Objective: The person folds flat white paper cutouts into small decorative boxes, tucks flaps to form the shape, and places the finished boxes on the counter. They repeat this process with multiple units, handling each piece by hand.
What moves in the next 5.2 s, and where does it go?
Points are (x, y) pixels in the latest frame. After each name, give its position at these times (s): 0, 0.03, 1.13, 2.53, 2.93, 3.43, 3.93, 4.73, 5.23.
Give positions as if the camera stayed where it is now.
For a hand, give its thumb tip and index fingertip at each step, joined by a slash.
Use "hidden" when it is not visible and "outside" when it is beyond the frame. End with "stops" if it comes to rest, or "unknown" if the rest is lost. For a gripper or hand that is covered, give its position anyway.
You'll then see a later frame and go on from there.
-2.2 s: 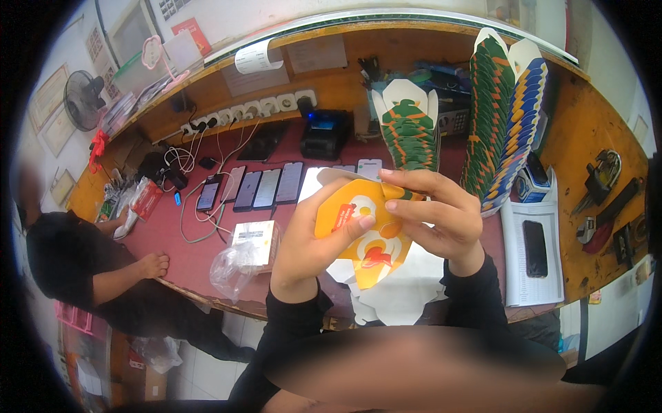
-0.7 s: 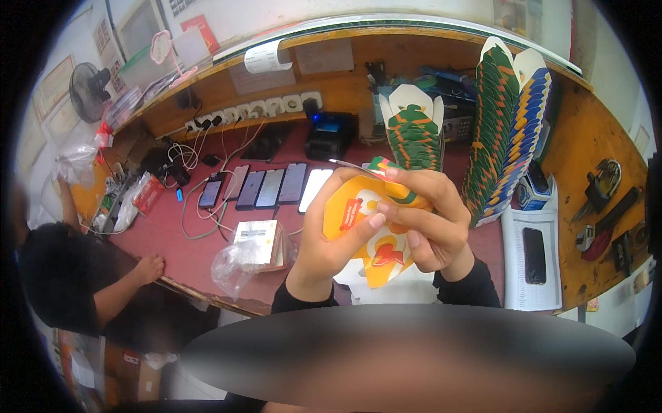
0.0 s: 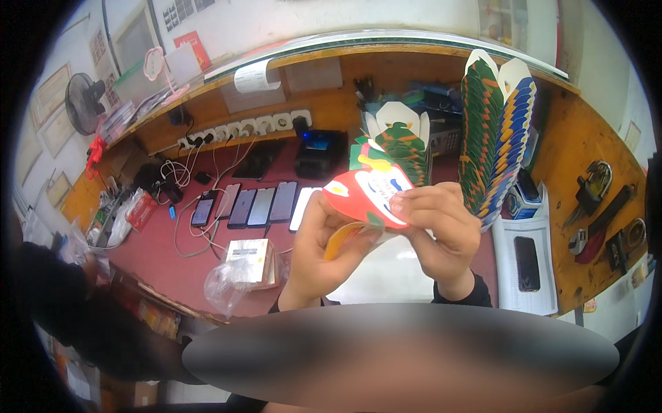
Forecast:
colorful printed paper box: (367, 196) (369, 191) (351, 165) (350, 186) (354, 180) (369, 179) (369, 153) (358, 198) (362, 164)
left hand: (374, 239)/(359, 196) (377, 239)/(360, 191) (359, 257)/(328, 197) (361, 222)/(342, 178) (385, 233)/(358, 178) (357, 221)/(361, 209) (330, 204)/(338, 214) (305, 215)/(277, 186) (337, 207)/(264, 182)
right hand: (398, 220)/(403, 211) (403, 214)/(408, 206) (379, 244)/(375, 248) (380, 243)/(419, 187) (382, 225)/(416, 173) (386, 229)/(402, 173) (436, 230)/(448, 132) (409, 195)/(401, 180) (406, 202)/(419, 176)

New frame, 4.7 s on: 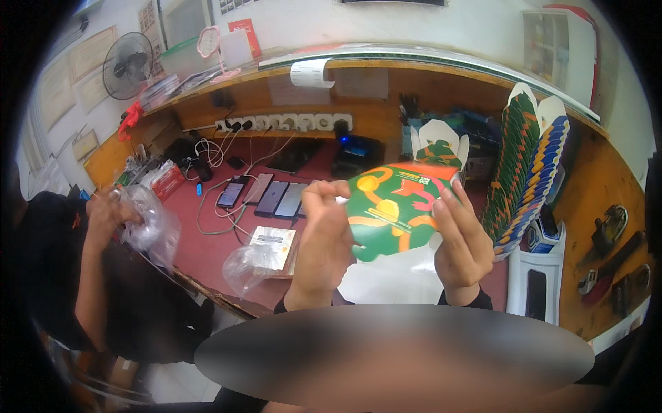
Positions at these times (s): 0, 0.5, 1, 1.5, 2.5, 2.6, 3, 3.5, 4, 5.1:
colorful printed paper box: (398, 206) (407, 176) (404, 164) (375, 168) (384, 178) (378, 176) (371, 187) (402, 171) (408, 173) (428, 206)
left hand: (347, 214)/(323, 182) (379, 211)/(312, 176) (393, 207)/(362, 175) (399, 218)/(380, 185) (404, 238)/(396, 195) (402, 239)/(396, 199) (407, 242)/(409, 210) (426, 240)/(425, 199) (423, 247)/(424, 202) (417, 266)/(421, 217)
right hand: (444, 212)/(440, 197) (439, 218)/(456, 196) (437, 224)/(454, 203) (422, 229)/(432, 205) (412, 255)/(438, 228) (417, 246)/(441, 231) (433, 237)/(455, 233) (437, 240)/(477, 207) (440, 233)/(469, 200) (434, 256)/(480, 172)

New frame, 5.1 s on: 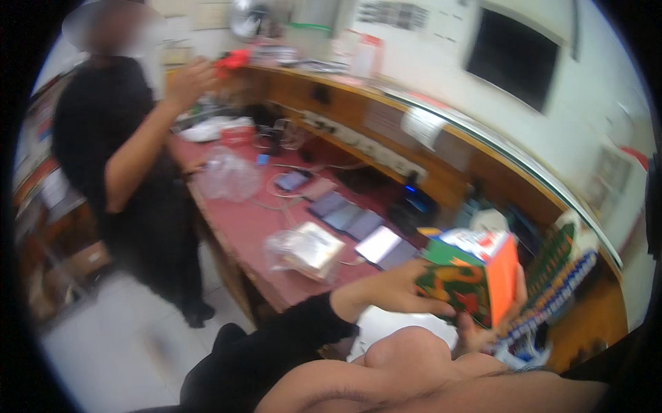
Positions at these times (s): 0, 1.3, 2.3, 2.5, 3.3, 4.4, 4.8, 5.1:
colorful printed paper box: (473, 274) (325, 396) (313, 391) (314, 394) (315, 376) (280, 363) (332, 318) (302, 333)
left hand: (444, 315)/(463, 281) (325, 396)/(321, 364) (317, 405)/(306, 362) (318, 407)/(309, 369) outside/(304, 399) (288, 399)/(304, 398) (277, 402)/(233, 387) (304, 383)/(279, 312)
right hand: (462, 313)/(517, 266) (346, 374)/(338, 359) (358, 377)/(340, 385) (355, 381)/(348, 389) outside/(351, 342) (313, 404)/(315, 353) (333, 378)/(368, 303) (316, 385)/(341, 296)

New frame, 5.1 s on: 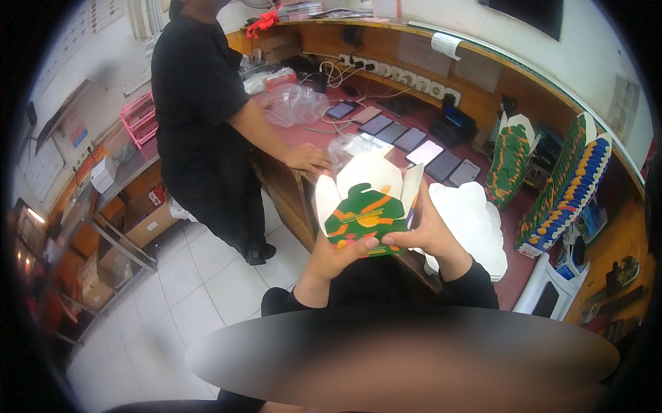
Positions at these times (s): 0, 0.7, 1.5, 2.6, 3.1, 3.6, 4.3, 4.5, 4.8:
colorful printed paper box: (367, 204) (439, 136) (519, 117) (511, 118) (527, 122) stops
white-backed printed paper box cutout: (468, 222) (468, 222) (468, 222) (468, 222) (468, 222) (458, 230) (428, 217) (416, 227) (407, 232)
left hand: (371, 249)/(347, 192) (362, 269)/(324, 207) (306, 274)/(265, 231) (300, 280)/(262, 240) (318, 273)/(280, 230) (335, 282)/(307, 242) (351, 224)/(348, 198) (335, 240)/(329, 215) (334, 244)/(332, 223)
right hand: (382, 244)/(397, 165) (471, 176)/(467, 162) (526, 126)/(529, 120) (507, 104)/(514, 105) (475, 158)/(467, 132) (472, 203)/(472, 191) (480, 211)/(470, 188) (486, 221)/(467, 206) (466, 216)/(454, 209)

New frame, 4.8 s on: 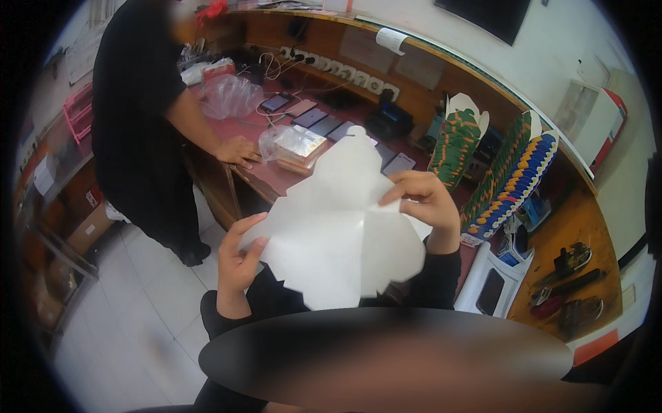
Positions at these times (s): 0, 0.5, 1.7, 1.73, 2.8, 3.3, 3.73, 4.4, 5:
white-backed printed paper box cutout: (339, 225) (351, 219) (299, 257) (300, 257) (277, 207) (238, 202) (237, 202) (256, 234) (280, 216)
left hand: (265, 240)/(261, 218) (304, 262)/(292, 215) (264, 240)/(262, 234) (266, 239)/(264, 234) (220, 231)/(209, 233) (188, 231)/(176, 214) (193, 223)/(187, 208) (207, 231)/(199, 216) (229, 238)/(212, 225)
right hand: (401, 207)/(388, 201) (377, 166)/(379, 154) (317, 222)/(312, 210) (318, 222)/(313, 209) (359, 206)/(337, 182) (420, 194)/(433, 158) (479, 200)/(552, 212) (437, 223)/(447, 196) (342, 217)/(326, 196)

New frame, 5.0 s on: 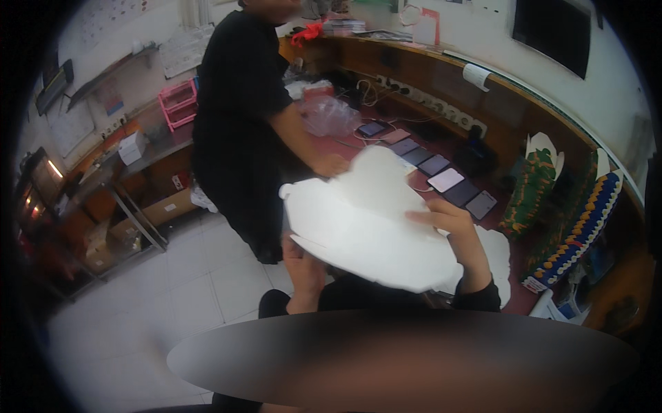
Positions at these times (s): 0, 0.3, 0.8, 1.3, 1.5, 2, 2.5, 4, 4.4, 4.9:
white-backed printed paper box cutout: (367, 225) (365, 234) (368, 228) (370, 238) (367, 241) (369, 208) (395, 229) (366, 240) (364, 242) (354, 275)
left hand: (315, 238)/(302, 224) (314, 233)/(307, 218) (299, 236)/(300, 219) (324, 243)/(310, 226) (324, 241)/(311, 224) (337, 234)/(309, 220) (363, 258)/(370, 251) (371, 276)/(353, 252) (366, 274)/(354, 246) (349, 283)/(350, 256)
right hand: (421, 238)/(409, 216) (419, 244)/(411, 231) (412, 230)/(410, 216) (423, 234)/(422, 221) (422, 234)/(421, 225) (423, 208)/(423, 203) (424, 221)/(425, 218) (396, 245)/(387, 228) (387, 252)/(385, 227) (381, 263)/(378, 246)

